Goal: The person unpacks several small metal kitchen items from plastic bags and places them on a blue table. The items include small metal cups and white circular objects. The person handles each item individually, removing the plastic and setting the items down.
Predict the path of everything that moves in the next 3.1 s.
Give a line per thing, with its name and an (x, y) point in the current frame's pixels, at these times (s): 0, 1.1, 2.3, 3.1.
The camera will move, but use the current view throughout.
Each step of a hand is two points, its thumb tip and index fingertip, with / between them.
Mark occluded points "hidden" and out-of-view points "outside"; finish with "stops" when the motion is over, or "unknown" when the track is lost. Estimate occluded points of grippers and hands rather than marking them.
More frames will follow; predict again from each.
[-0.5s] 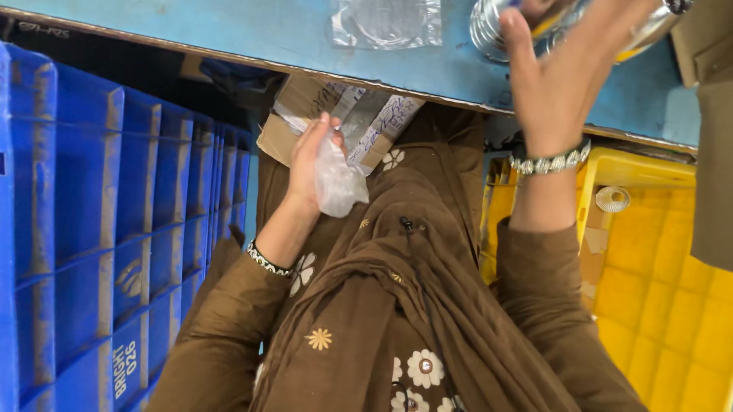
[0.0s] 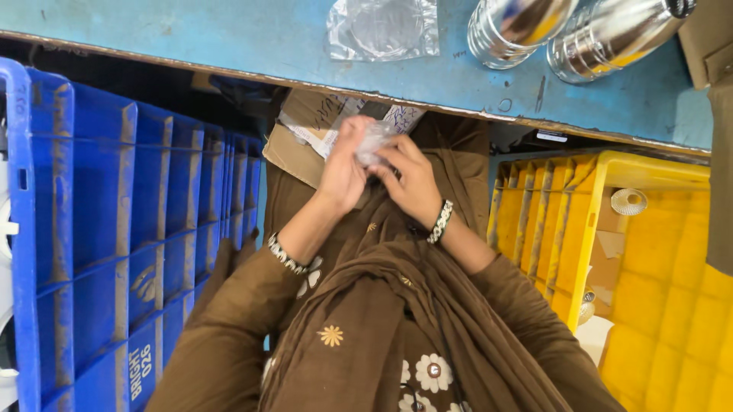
small cardboard box with handwritten labels: (326, 135) (346, 143) (328, 144) (361, 119)
left hand: (358, 133)/(364, 127) (391, 136)/(406, 116) (359, 131)/(357, 113) (376, 145)/(371, 116)
right hand: (375, 169)/(375, 150) (407, 164)/(413, 136) (382, 149)/(378, 113) (591, 134)/(583, 134)

